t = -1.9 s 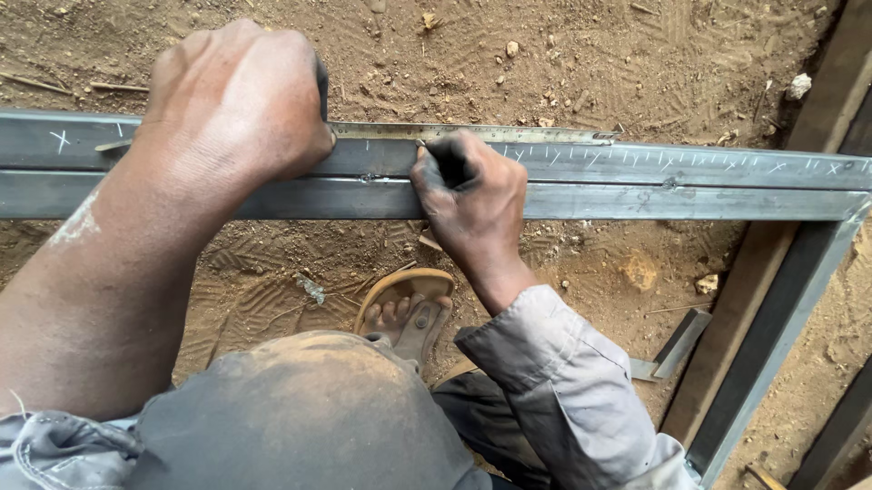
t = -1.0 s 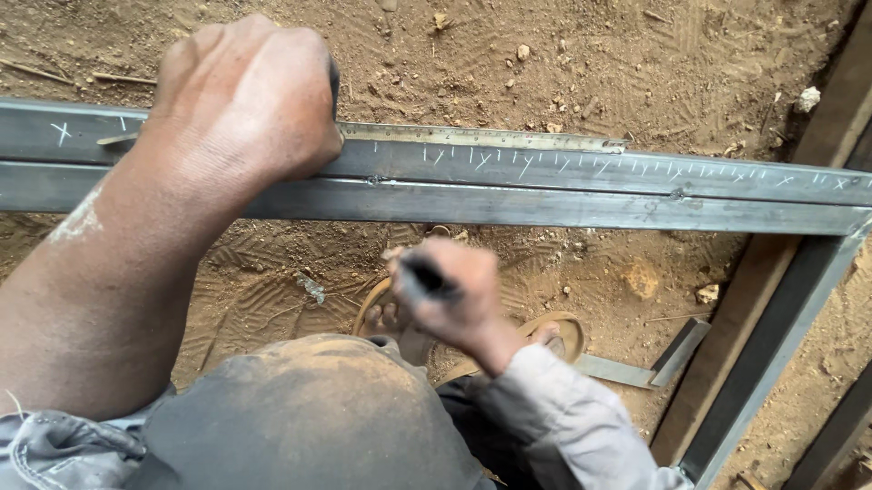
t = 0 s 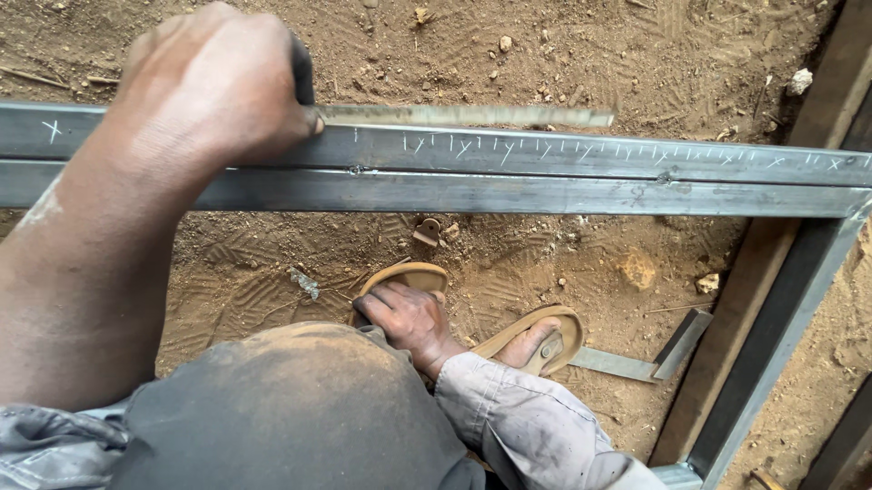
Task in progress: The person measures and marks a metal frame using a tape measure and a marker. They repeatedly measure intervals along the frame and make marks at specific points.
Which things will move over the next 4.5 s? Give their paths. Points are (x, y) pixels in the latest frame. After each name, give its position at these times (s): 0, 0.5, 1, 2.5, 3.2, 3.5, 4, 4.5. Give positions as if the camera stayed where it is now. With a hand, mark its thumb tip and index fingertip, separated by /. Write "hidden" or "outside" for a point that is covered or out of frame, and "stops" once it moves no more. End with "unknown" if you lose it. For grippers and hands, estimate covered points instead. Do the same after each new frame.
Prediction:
tape measure: (388, 114) (391, 121) (393, 124) (396, 125) (401, 124) (400, 124) (397, 121) (387, 81)
left hand: (299, 123)/(290, 94) (309, 127)/(293, 92) (310, 127)/(297, 94) (314, 128)/(298, 95) (313, 124)/(309, 105) (322, 135)/(304, 109) (320, 127)/(306, 107) (299, 111)/(292, 87)

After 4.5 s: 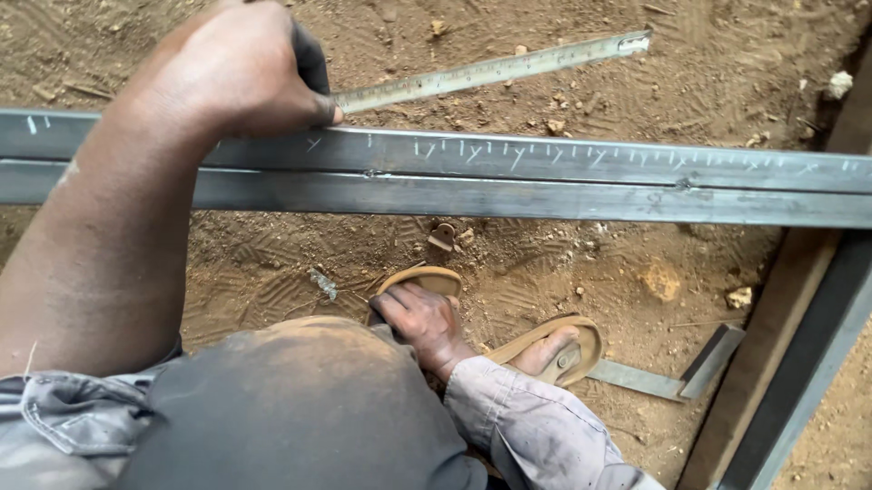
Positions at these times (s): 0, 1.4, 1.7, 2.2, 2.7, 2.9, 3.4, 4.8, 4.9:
tape measure: (402, 90) (411, 131) (410, 131) (412, 131) (402, 131) (402, 131) (405, 131) (413, 116) (412, 114)
small white chalk marker: hidden hidden hidden (373, 270) (404, 142) (404, 142) (411, 168) (392, 183) (392, 182)
left hand: (319, 118)/(315, 96) (329, 133)/(320, 104) (333, 139)/(319, 107) (326, 128)/(319, 110) (324, 125)/(320, 120) (327, 127)/(323, 119) (321, 124)/(326, 115) (327, 122)/(319, 108) (327, 120)/(319, 107)
right hand: (377, 321)/(377, 300) (373, 317)/(374, 299) (373, 317)/(375, 298) (377, 283)/(380, 269) (409, 148)/(417, 143) (406, 146)/(415, 142) (415, 171)/(424, 171) (399, 191)/(404, 183) (399, 191)/(404, 183)

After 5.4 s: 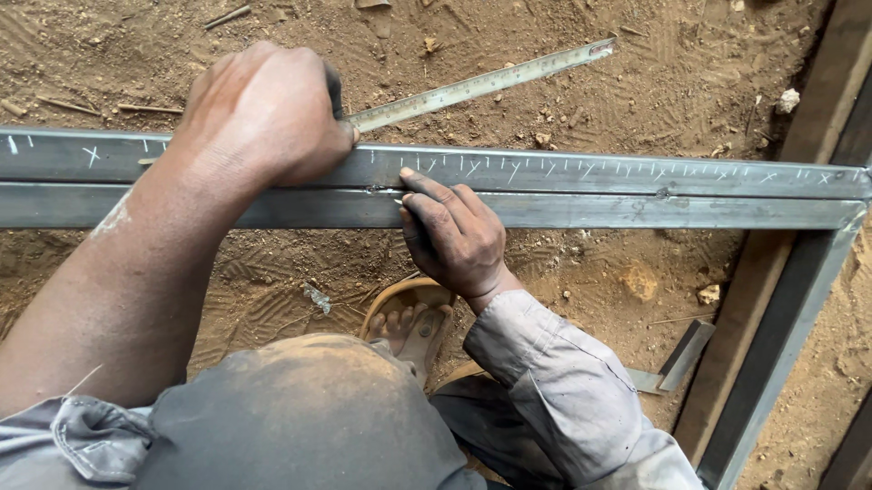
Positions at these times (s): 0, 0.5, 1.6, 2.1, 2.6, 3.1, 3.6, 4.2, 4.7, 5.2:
tape measure: (409, 108) (408, 106) (403, 103) (409, 103) (408, 103) (406, 102) (408, 104) (404, 102) (407, 101) (386, 102)
small white chalk marker: (399, 201) (376, 223) (410, 198) (406, 153) (409, 163) (386, 160) (364, 249) (416, 240) (461, 244) (524, 240)
left hand: (325, 129)/(324, 115) (334, 131)/(323, 118) (340, 131)/(318, 115) (330, 127)/(327, 115) (330, 128)/(324, 116) (330, 127)/(323, 115) (329, 126)/(328, 113) (341, 129)/(325, 111) (341, 129)/(318, 118) (328, 135)/(300, 119)
right hand: (403, 204)/(412, 195) (394, 225)/(396, 214) (412, 204)/(422, 185) (410, 162)/(416, 151) (411, 173)/(419, 172) (387, 177)/(397, 170) (380, 250)/(380, 234) (439, 251)/(434, 223) (474, 250)/(485, 233) (531, 246)/(542, 233)

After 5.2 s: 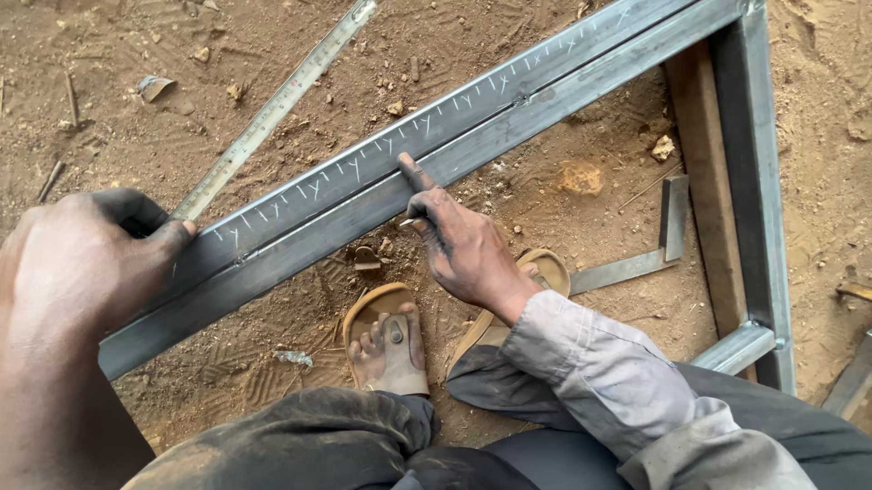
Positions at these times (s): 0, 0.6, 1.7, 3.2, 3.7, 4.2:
small white chalk marker: (409, 222) (467, 175) (580, 88) (560, 101) (549, 101) (551, 102)
right hand: (421, 222)/(418, 207) (472, 174)/(473, 165) (580, 93)/(576, 94) (570, 105)/(571, 99) (561, 113)/(561, 92) (560, 112)/(561, 97)

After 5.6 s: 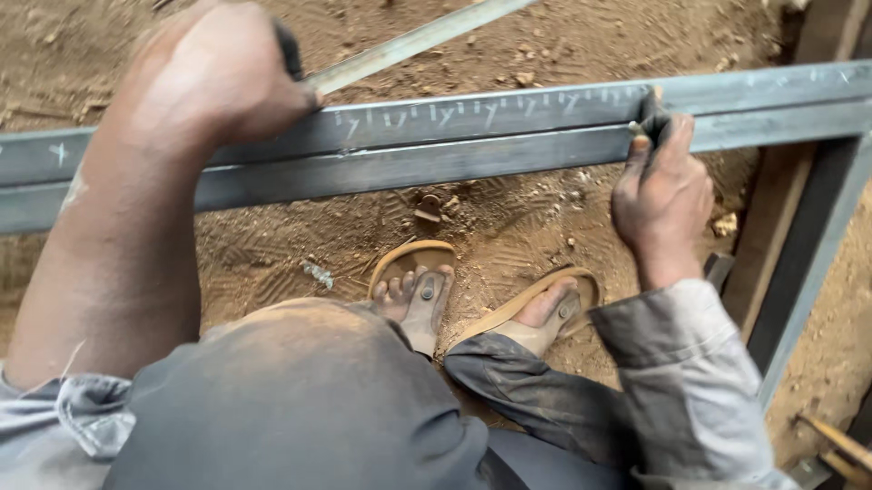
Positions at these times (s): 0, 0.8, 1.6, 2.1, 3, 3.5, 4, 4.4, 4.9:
tape measure: (368, 63) (368, 62) (246, 82) (264, 62) (240, 71) (184, 61) (122, 50) (75, 42) (75, 36)
small white chalk marker: (635, 128) (379, 185) (336, 176) (361, 188) hidden hidden (341, 116) (349, 130) (364, 117)
left hand: (294, 97)/(286, 80) (292, 95)/(283, 70) (246, 21)/(224, 29) (257, 29)/(242, 44) (242, 29)/(238, 47) unknown
right hand: (638, 133)/(647, 118) (404, 176)/(392, 158) (358, 177)/(357, 161) (393, 186)/(382, 156) (426, 165)/(410, 146) (514, 79)/(521, 78) (346, 120)/(353, 113) (355, 139)/(368, 135) (377, 120)/(387, 115)

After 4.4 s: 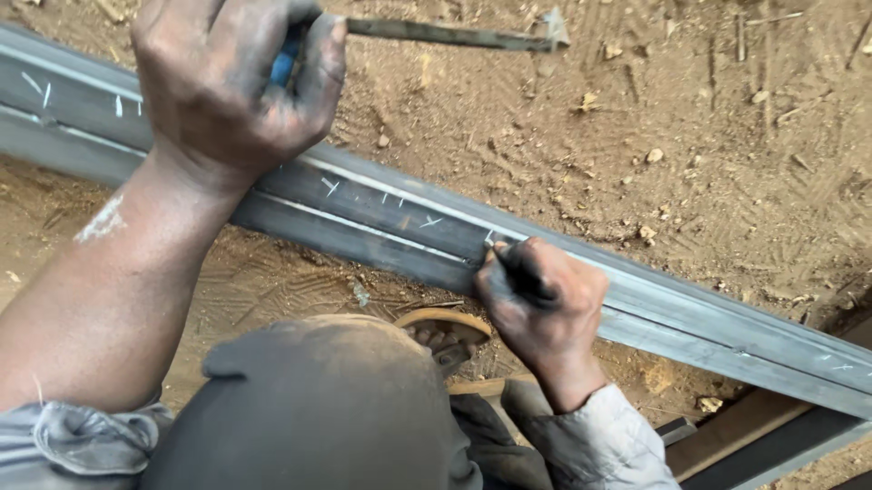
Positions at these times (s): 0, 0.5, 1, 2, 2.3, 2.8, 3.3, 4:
tape measure: (289, 57) (293, 53) (485, 56) (608, 239) (582, 216) (577, 213) (567, 229) (584, 232)
small white chalk marker: (492, 244) (514, 242) outside hidden hidden hidden outside (871, 314)
left hand: (290, 36)/(293, 41) (284, 34)/(292, 40) (475, 67)/(443, 85) (414, 152)/(378, 111) (394, 106)/(381, 103) unknown
right hand: (493, 255)/(509, 262) (527, 255)/(537, 254) outside outside (858, 347)/(866, 332) (840, 343)/(845, 329) (842, 349)/(845, 331) (848, 345)/(847, 325)

